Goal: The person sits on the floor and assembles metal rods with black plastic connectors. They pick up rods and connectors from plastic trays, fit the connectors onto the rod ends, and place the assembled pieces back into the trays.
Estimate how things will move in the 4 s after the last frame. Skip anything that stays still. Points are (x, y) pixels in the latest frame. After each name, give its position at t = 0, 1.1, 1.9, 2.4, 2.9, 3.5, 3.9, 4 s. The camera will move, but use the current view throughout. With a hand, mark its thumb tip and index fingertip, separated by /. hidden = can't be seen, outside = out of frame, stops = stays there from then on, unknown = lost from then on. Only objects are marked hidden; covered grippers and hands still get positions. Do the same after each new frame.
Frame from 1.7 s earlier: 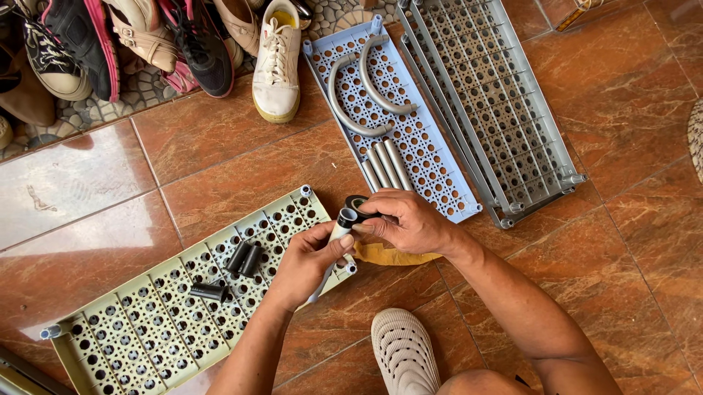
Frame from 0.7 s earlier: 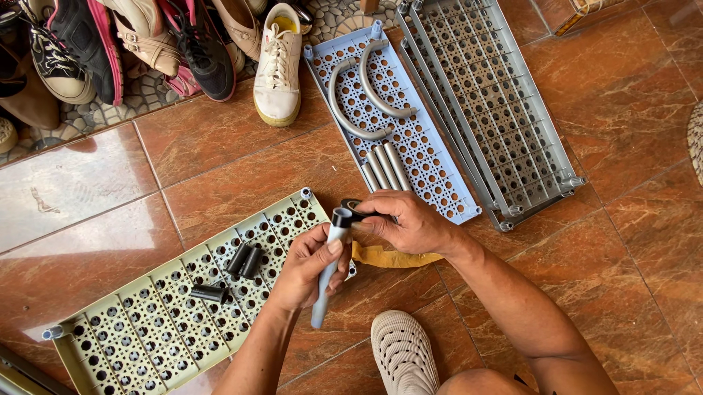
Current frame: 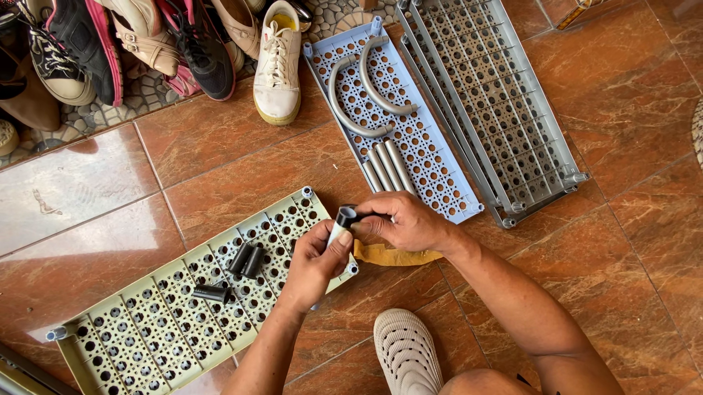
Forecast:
black tape roll: (366, 215) (359, 208) (349, 211) (354, 201) (360, 202) stops
pale blue-grey rod: (332, 247) (330, 259) (324, 271) (336, 232) (336, 227) (333, 254) (326, 232) (324, 237)
left hand: (352, 236)/(352, 234) (353, 244)/(359, 246) (338, 245)/(350, 246) (358, 235)/(351, 232) (356, 226)/(352, 226) (348, 233)/(359, 230) stops

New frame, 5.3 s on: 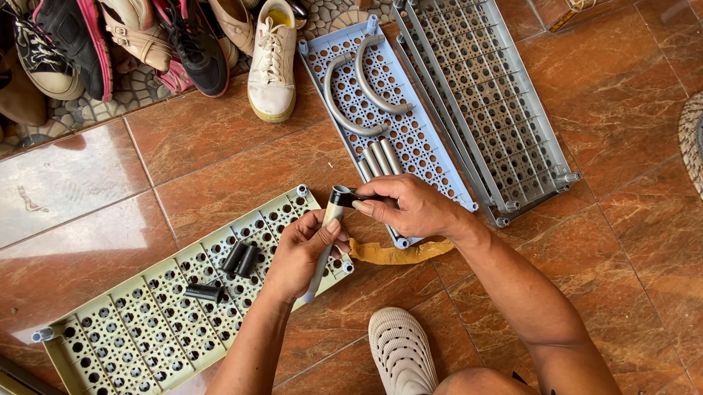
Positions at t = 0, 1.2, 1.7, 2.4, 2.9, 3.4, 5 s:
black tape roll: (371, 201) (369, 196) (364, 198) (390, 158) (398, 235) (398, 235) (425, 179)
pale blue-grey rod: (323, 246) (332, 246) (329, 218) (381, 238) (327, 254) (324, 246) hidden
left hand: (338, 222)/(344, 222) (347, 217)/(354, 218) (345, 208)/(331, 214) (396, 240)/(387, 248) (297, 202)/(322, 208) (337, 215)/(335, 229) unknown
right hand: (361, 210)/(355, 201) (363, 207)/(357, 198) (359, 212)/(349, 196) (380, 162)/(377, 164) (356, 238)/(334, 231) (322, 295)/(329, 294) (413, 196)/(428, 173)

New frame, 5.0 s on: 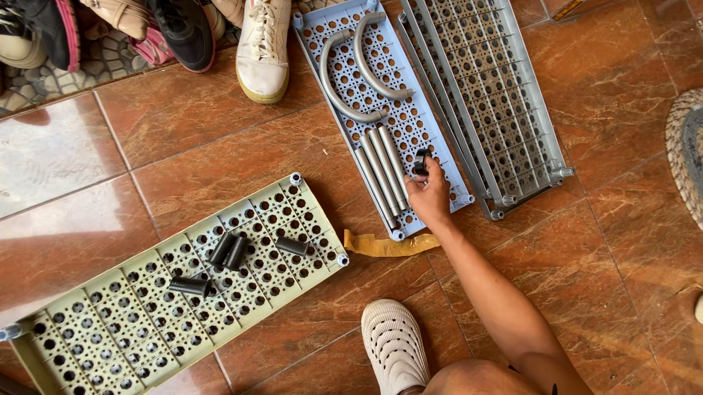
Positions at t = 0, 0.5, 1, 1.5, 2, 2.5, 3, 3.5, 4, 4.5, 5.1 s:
black tape roll: (421, 163) (412, 157) (415, 152) (423, 162) (414, 167) (413, 168) (403, 208) (416, 157) (397, 203) (403, 191) (421, 176)
straight grey metal rod: (389, 169) (389, 169) (389, 169) (389, 169) (391, 172) (399, 185) (391, 201) (339, 242) (354, 222) (360, 221) (334, 232)
straight grey metal rod: (397, 165) (397, 165) (397, 165) (397, 165) (397, 165) (397, 165) (397, 165) (395, 155) (394, 198) (388, 197) (410, 165)
right hand: (407, 180)/(423, 157) (402, 180)/(416, 152) (402, 173)/(421, 149) (412, 183)/(423, 160) (406, 188)/(415, 165) (400, 203)/(403, 174) (382, 230)/(381, 195) (398, 180)/(416, 155) (406, 221)/(392, 201) (394, 209)/(390, 190) (411, 194)/(413, 176)

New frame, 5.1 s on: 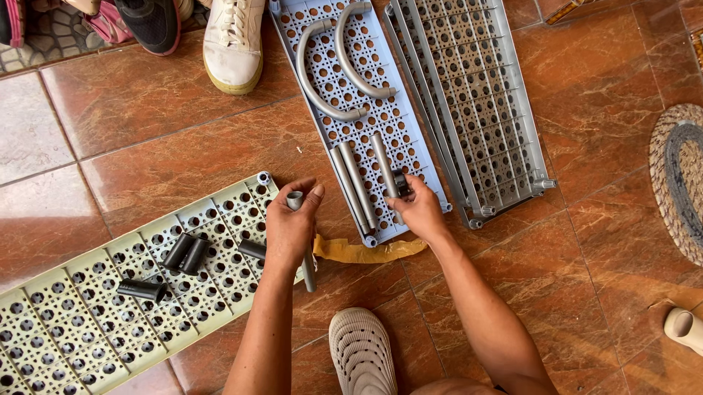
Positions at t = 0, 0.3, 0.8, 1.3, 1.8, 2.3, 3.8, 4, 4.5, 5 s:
black tape roll: (400, 183) (392, 175) (364, 176) (368, 198) (369, 203) (390, 182) (363, 206) (365, 207) (366, 211) (380, 186)
straight grey metal rod: (350, 191) (350, 191) (350, 191) (350, 191) (350, 191) (350, 191) (349, 220) (353, 220) (354, 223) (351, 194)
straight grey metal rod: (359, 185) (359, 185) (351, 184) (342, 199) (347, 205) (376, 179) (362, 177) stops
straight grey metal rod: (303, 242) (308, 250) (309, 244) (317, 228) (314, 224) (303, 240) (314, 226) (319, 216) (320, 222) (322, 238)
straight grey metal rod: (388, 177) (380, 171) (410, 161) stops
left hand: (322, 191)/(316, 183) (328, 198)/(324, 200) (333, 193)/(326, 193) (335, 190)/(317, 172) (334, 192)/(324, 185) (318, 190)/(303, 176) (347, 197)/(336, 182) (355, 195)/(338, 188) (356, 196)/(338, 185) (325, 208)/(324, 192)
right hand: (388, 201)/(391, 181) (379, 186)/(391, 167) (354, 206)/(367, 172) (360, 219)/(366, 196) (366, 226)/(369, 204) (381, 204)/(388, 179) (365, 236)/(356, 205) (361, 235)/(354, 203) (363, 234)/(355, 207) (368, 208)/(376, 183)

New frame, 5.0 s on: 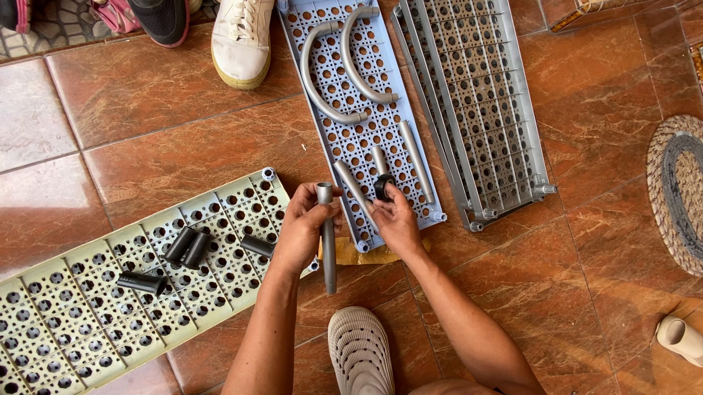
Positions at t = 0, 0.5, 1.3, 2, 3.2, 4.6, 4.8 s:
black tape roll: (384, 188) (368, 195) (345, 205) (344, 207) (340, 224) (361, 235) (362, 235)
straight grey metal rod: (357, 195) (340, 209) stops
straight grey metal rod: (327, 238) (319, 243) (287, 253) (281, 249) (285, 235) (287, 276) (292, 263)
left hand: (332, 208)/(331, 192) (349, 214)/(343, 196) (334, 236)/(330, 206) (334, 237)/(326, 220) (300, 239)/(297, 235) (291, 250)/(291, 220) (295, 230)/(302, 217)
right hand: (372, 209)/(381, 185) (364, 222)/(362, 196) (346, 226)/(343, 200) (347, 228)/(343, 202) (333, 232)/(336, 226) (352, 244)/(356, 241) (354, 244)/(359, 242)

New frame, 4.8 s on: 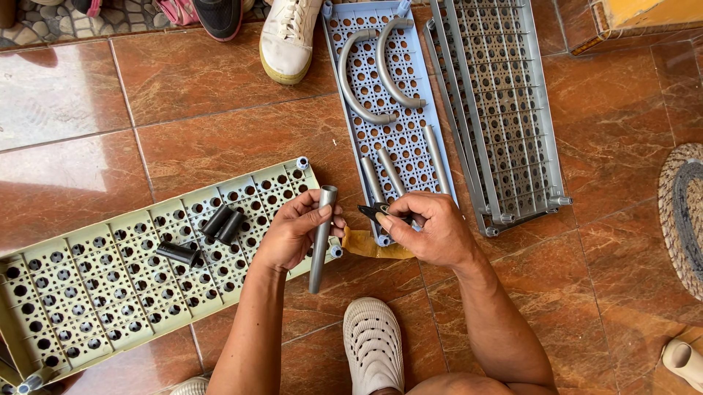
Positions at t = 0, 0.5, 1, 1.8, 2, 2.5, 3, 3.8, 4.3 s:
black tape roll: (391, 214) (406, 208) (410, 211) (427, 211) (420, 211) (397, 217) (399, 213) (391, 214) (389, 213)
straight grey metal rod: (322, 239) (337, 213) (341, 214) (341, 208) (337, 199) (357, 204) (367, 203) (364, 205) (361, 207)
left hand: (327, 208)/(334, 198) (351, 202)/(348, 188) (365, 216)/(348, 185) (360, 211)/(342, 187) (347, 201)/(337, 181) (361, 217)/(355, 181) (370, 212)/(361, 182) (363, 207)/(369, 192) (361, 206)/(371, 200)
right hand: (383, 221)/(387, 221) (404, 214)/(407, 216) (412, 217)/(414, 221) (425, 213)/(425, 218) (421, 215)/(420, 220) (395, 219)/(393, 223) (389, 219)/(389, 220) (382, 220)/(383, 218) (379, 223)/(383, 217)

